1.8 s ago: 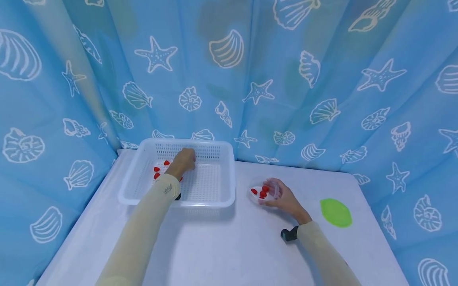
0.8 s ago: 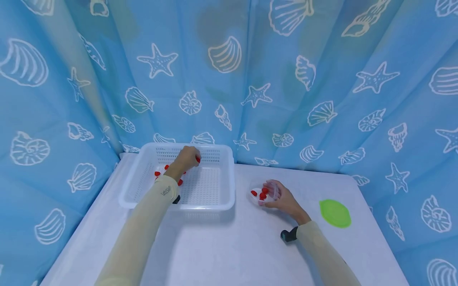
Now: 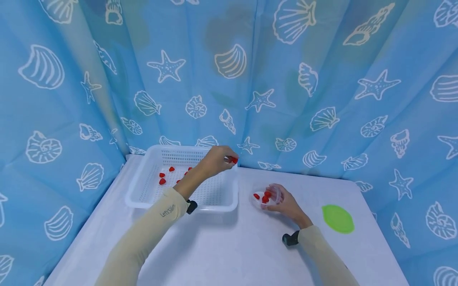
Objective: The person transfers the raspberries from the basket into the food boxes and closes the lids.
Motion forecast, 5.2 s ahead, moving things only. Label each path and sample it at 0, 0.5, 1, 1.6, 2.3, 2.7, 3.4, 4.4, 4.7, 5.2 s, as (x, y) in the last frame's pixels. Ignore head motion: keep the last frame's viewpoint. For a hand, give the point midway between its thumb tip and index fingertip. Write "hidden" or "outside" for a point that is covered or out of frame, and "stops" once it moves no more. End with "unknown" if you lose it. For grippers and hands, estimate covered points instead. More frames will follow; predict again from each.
red raspberry: (234, 160) (253, 183) (260, 190) (265, 196) (265, 196) (265, 197) (266, 193) (266, 192) (268, 194) (270, 194)
left hand: (240, 162) (257, 182) (265, 190) (270, 194) (270, 195) (271, 196) (271, 192) (270, 191) (269, 192) (274, 194)

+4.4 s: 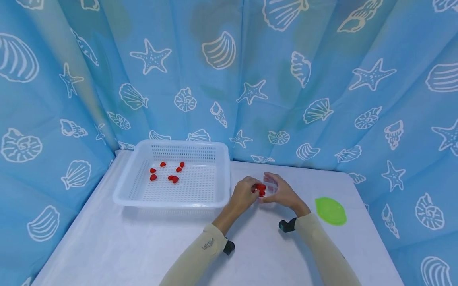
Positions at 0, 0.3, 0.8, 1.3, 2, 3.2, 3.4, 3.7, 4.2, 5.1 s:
red raspberry: (182, 164) (182, 164) (182, 164) (182, 164) (182, 164) (182, 164) (182, 164) (183, 164) (183, 164) (199, 149)
left hand: (263, 186) (262, 187) (267, 189) (243, 173) (202, 151) (190, 160) (189, 162) (189, 165) (189, 165) (206, 151)

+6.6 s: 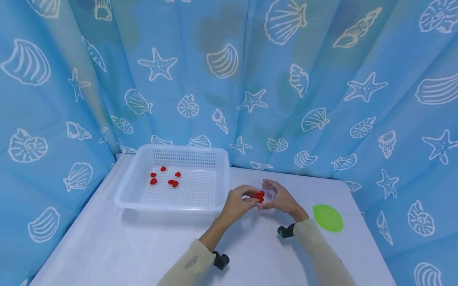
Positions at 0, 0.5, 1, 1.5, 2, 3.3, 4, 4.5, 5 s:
left hand: (261, 193) (260, 190) (261, 186) (261, 188) (259, 195) (208, 135) (204, 151) (198, 165) (189, 172)

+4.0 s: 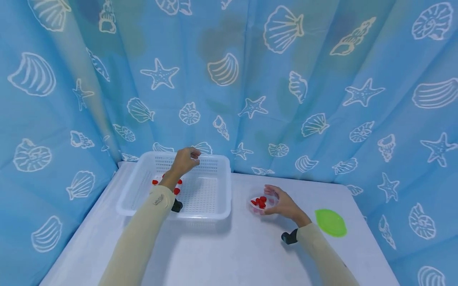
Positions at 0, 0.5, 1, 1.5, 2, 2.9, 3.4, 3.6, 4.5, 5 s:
red raspberry: (180, 182) (180, 182) (180, 182) (183, 180) (188, 173) (216, 156) (229, 160) (238, 170) (264, 197) (262, 197)
left hand: (205, 157) (199, 171) (191, 178) (188, 181) (194, 174) (220, 155) (233, 161) (242, 170) (268, 196) (266, 196)

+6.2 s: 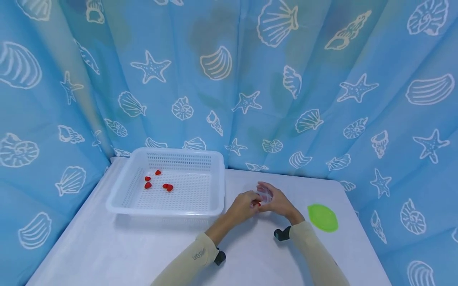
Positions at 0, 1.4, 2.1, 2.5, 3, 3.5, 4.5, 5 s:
red raspberry: (170, 188) (170, 188) (170, 188) (170, 187) (169, 187) (170, 186) (210, 165) (224, 169)
left hand: (264, 201) (205, 165) (180, 178) (180, 182) (179, 181) (181, 182) (217, 166) (230, 170)

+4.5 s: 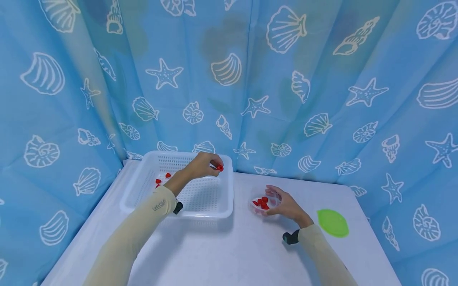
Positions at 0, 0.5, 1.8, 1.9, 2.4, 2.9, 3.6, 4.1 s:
red raspberry: (220, 168) (233, 172) (260, 196) (261, 196) (264, 198) stops
left hand: (226, 168) (239, 172) (266, 195) (267, 195) (270, 198) (269, 198) (268, 200) (270, 197)

